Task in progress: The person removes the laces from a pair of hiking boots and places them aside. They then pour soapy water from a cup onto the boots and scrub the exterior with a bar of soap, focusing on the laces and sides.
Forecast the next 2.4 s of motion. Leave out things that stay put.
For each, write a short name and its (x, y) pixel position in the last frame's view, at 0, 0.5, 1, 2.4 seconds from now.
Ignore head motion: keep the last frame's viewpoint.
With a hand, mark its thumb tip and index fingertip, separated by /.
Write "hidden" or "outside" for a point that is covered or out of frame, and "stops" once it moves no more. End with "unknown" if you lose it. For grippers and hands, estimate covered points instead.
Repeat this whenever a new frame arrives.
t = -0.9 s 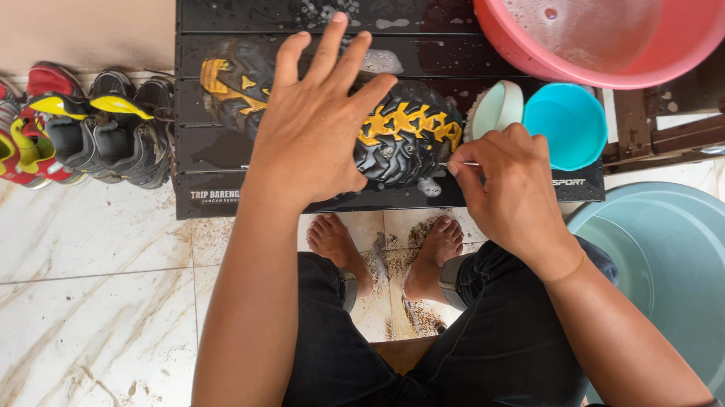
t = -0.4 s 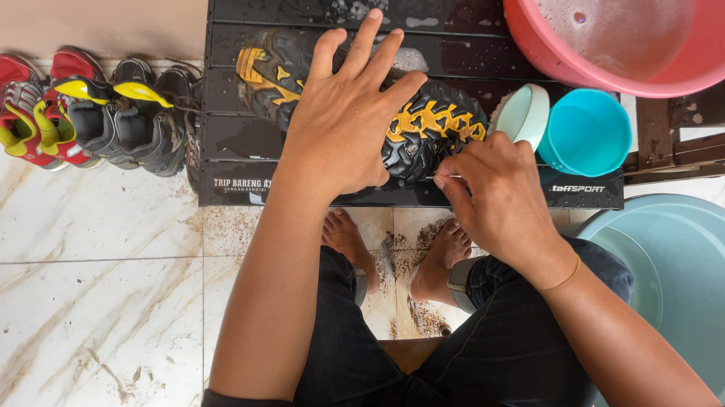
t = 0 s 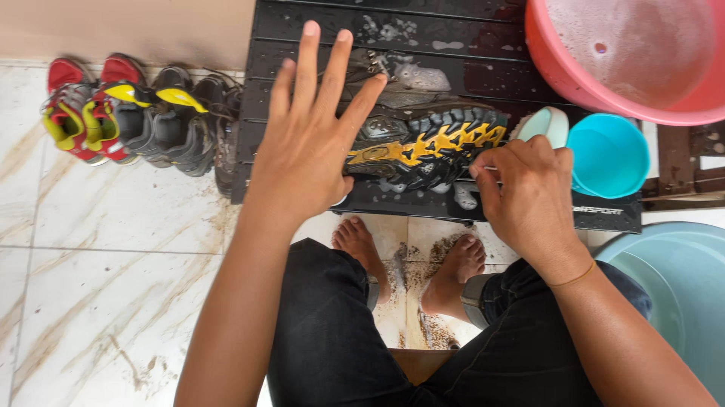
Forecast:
hiking boot with black and yellow sole: (385, 141) (382, 131) (383, 126) (393, 128)
pale green scrub brush: (542, 129) (542, 129) (542, 129) (525, 123)
left hand: (345, 180)/(380, 78) (340, 183)/(345, 104) (351, 170)/(363, 73) (407, 174)/(444, 112)
right hand: (480, 171)/(479, 174) (488, 181)/(483, 181) (500, 183)/(502, 193) (516, 147)/(538, 97)

